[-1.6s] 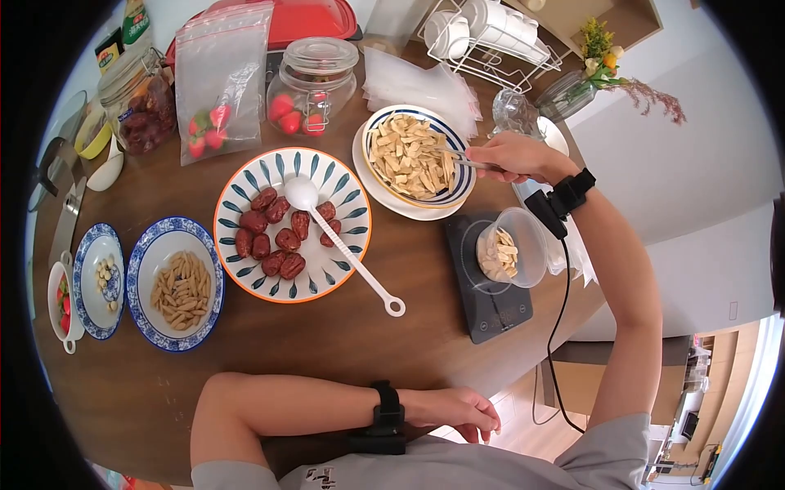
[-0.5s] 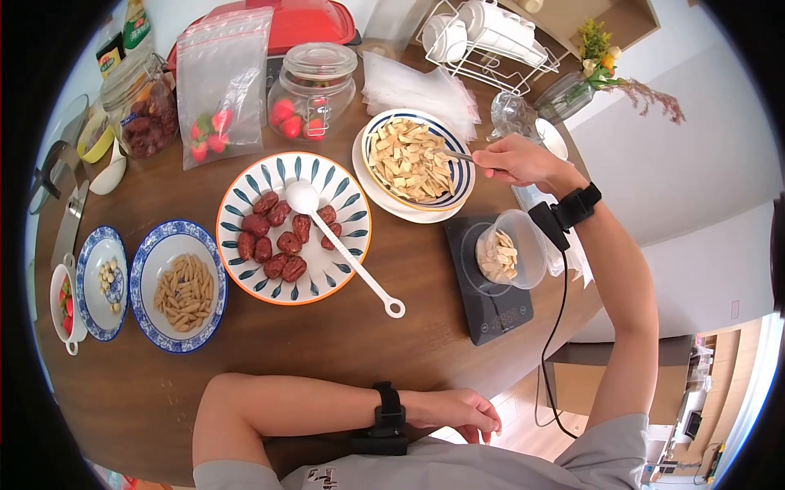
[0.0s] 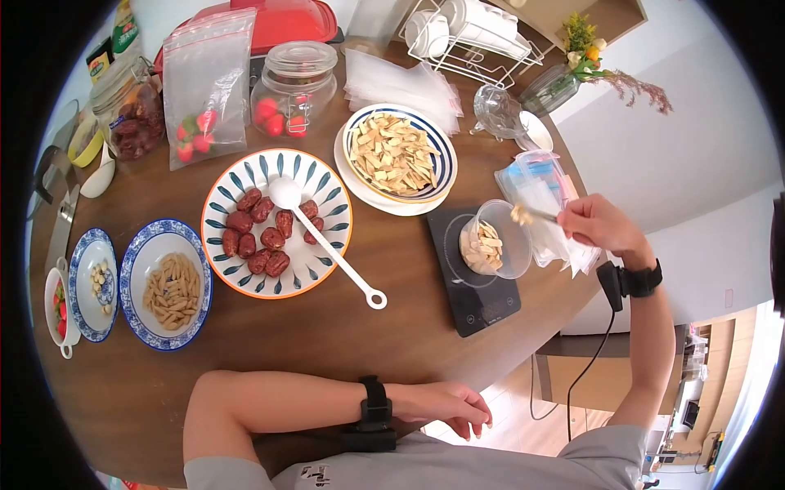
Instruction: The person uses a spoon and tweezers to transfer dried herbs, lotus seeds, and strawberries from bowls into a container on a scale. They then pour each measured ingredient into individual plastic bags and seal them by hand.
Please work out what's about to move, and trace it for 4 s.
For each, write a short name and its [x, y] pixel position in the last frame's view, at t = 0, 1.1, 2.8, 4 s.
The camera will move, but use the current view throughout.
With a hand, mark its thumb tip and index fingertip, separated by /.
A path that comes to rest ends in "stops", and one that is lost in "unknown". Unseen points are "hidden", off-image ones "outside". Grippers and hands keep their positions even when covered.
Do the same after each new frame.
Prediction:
metal tweezers: [547, 217] [450, 157] [446, 152] [441, 117]
right hand: [559, 216]/[571, 239] [453, 150]/[467, 161] [453, 151]/[476, 164] [447, 113]/[469, 127]

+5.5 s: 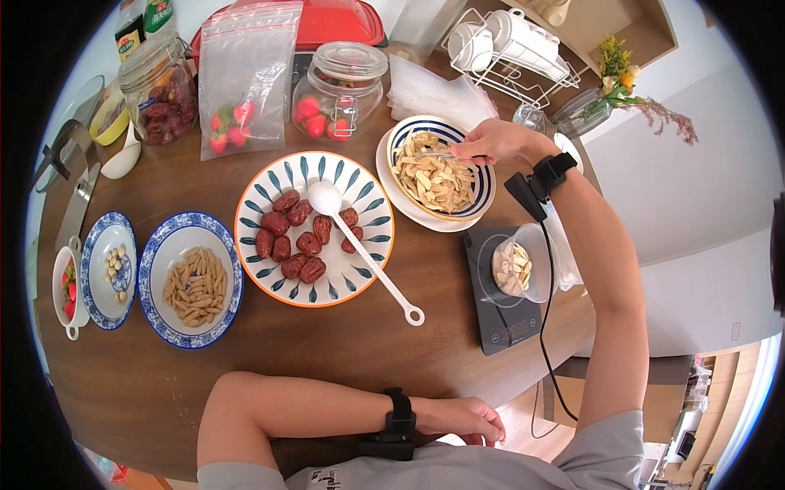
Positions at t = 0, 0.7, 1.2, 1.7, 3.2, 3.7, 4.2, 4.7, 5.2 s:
metal tweezers: [444, 153] [506, 158] [569, 246] [558, 193] [460, 184] [454, 179] [470, 181] [570, 225] [549, 192]
right hand: [450, 153]/[471, 165] [513, 157]/[533, 174] [578, 240]/[586, 256] [569, 192]/[577, 216] [461, 180]/[487, 204] [458, 179]/[482, 200] [478, 180]/[502, 204] [578, 227]/[589, 250] [566, 208]/[576, 216]

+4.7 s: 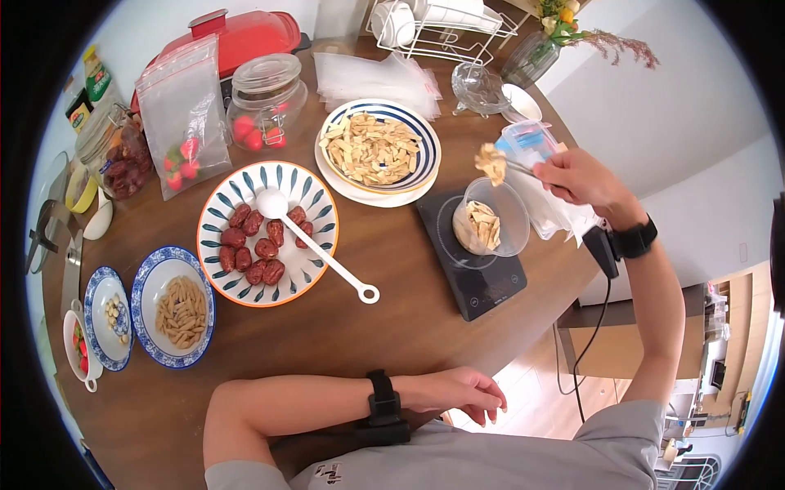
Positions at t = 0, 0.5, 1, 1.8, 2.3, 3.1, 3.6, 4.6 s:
metal tweezers: [522, 169] [485, 139] [396, 146] [438, 130] [431, 119] [437, 134] [431, 136] [407, 111]
right hand: [531, 168]/[550, 191] [505, 151]/[523, 158] [402, 152]/[415, 136] [436, 138]/[444, 123] [437, 129]/[446, 115] [442, 135]/[456, 130] [442, 139]/[455, 128] [416, 120]/[426, 110]

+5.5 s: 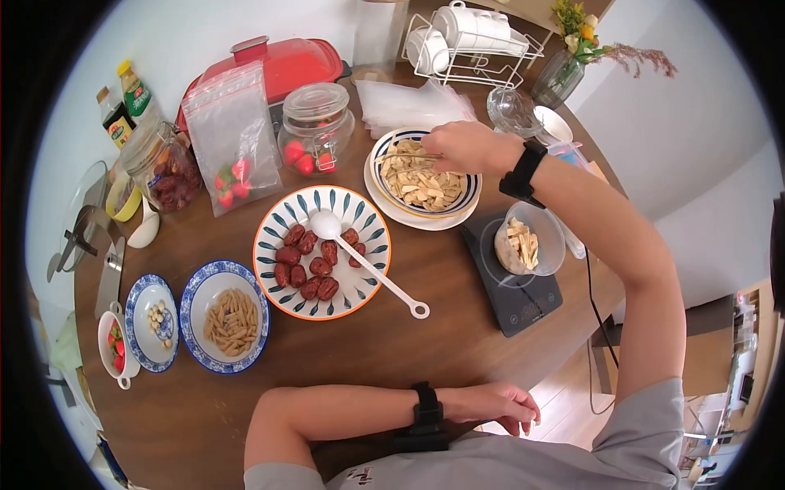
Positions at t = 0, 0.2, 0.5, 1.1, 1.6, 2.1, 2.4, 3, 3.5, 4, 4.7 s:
metal tweezers: [415, 156] [437, 156] stops
clear zip bag: hidden hidden [610, 223] [595, 217] [658, 306] [554, 385] [539, 396] [535, 404] [522, 384] [509, 383] [502, 385]
left hand: [534, 418]/[535, 423] [534, 417]/[536, 423] [531, 419]/[535, 423] [536, 419]/[542, 419] [557, 418]/[588, 378] [544, 455]/[588, 428] [519, 455]/[532, 452] outside/[606, 376] [537, 482]/[575, 329] [545, 442]/[564, 320] [544, 427]/[554, 327]
right hand: [440, 171]/[438, 154] [446, 155]/[448, 140] [604, 137]/[616, 143] [624, 206]/[626, 208] [698, 306]/[698, 310] [590, 461]/[610, 436] [596, 478]/[609, 448] [590, 472]/[616, 444] [561, 451]/[582, 432] [597, 423]/[610, 398] [569, 238]/[570, 261]

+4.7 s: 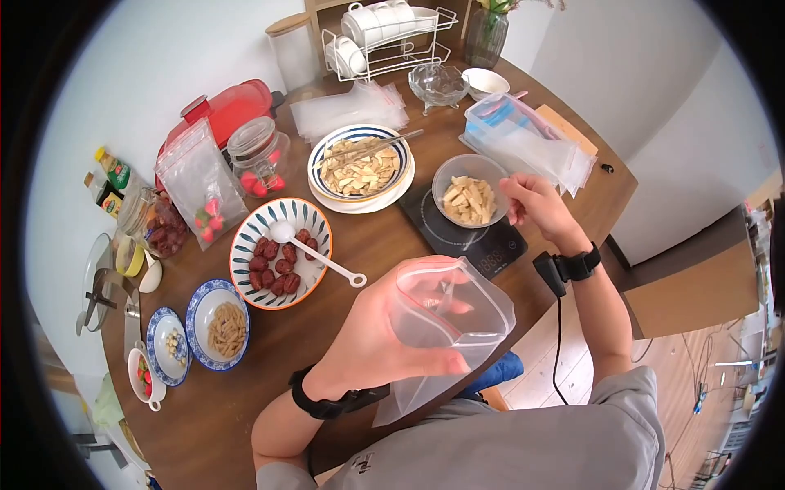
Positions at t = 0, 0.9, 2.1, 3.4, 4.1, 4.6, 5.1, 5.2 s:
round clear plastic container: [471, 191] [438, 233] [469, 184] [467, 194] stops
clear zip bag: [444, 337] [427, 333] [426, 299] [474, 272] [477, 276] [481, 273] [468, 281] [480, 286]
portion of dried herb slices: [469, 201] [439, 240] [398, 324] [433, 298] [458, 317] [465, 332] [452, 343] [458, 349]
left hand: [464, 371]/[457, 262] [457, 329]/[444, 253] [459, 342]/[414, 222] [461, 324]/[428, 234] [450, 301]/[453, 289] [458, 304]/[461, 301] [452, 306]/[456, 297] [456, 311]/[461, 302]
right hand: [503, 179]/[513, 202] [525, 242]/[558, 253] [554, 180]/[585, 218] [481, 286]/[470, 279] [489, 300]/[483, 293] [485, 306]/[479, 299] [491, 298]/[481, 302] [494, 298]/[486, 301]

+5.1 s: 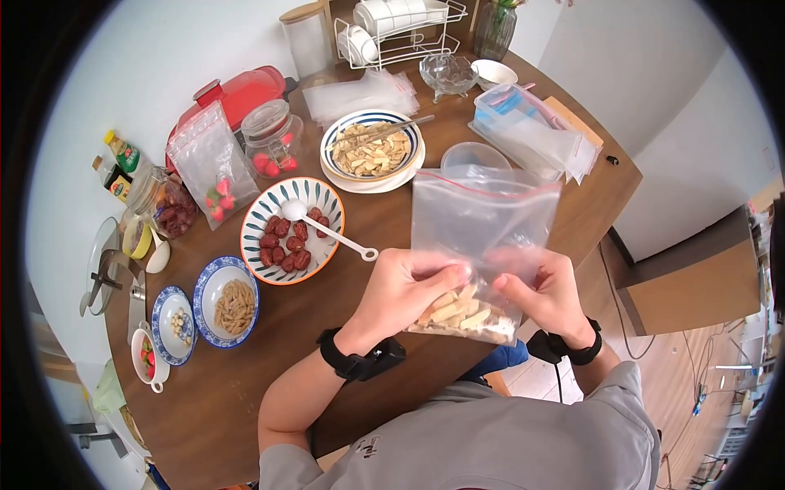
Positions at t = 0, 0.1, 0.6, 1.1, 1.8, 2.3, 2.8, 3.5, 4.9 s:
clear zip bag: [478, 255] [490, 259] [481, 274] [471, 298] [482, 318] [488, 331] [452, 350] [408, 334] [162, 195]
portion of dried herb slices: [462, 314] [469, 320] [469, 319] [459, 326] hidden hidden hidden hidden [193, 228]
left hand: [463, 278]/[466, 271] [466, 283]/[471, 275] [466, 281]/[472, 277] [460, 282]/[464, 282] [464, 307]/[472, 300] [470, 344]/[468, 325] [423, 374]/[410, 348] [351, 383]/[324, 344] [111, 177]/[114, 164]
right hand: [500, 271]/[490, 276] [503, 271]/[495, 274] [491, 287]/[486, 284] [496, 296]/[497, 300] [511, 309]/[515, 312] [501, 322]/[507, 313] [477, 347]/[515, 328] [476, 336]/[524, 300] [504, 271]/[483, 243]

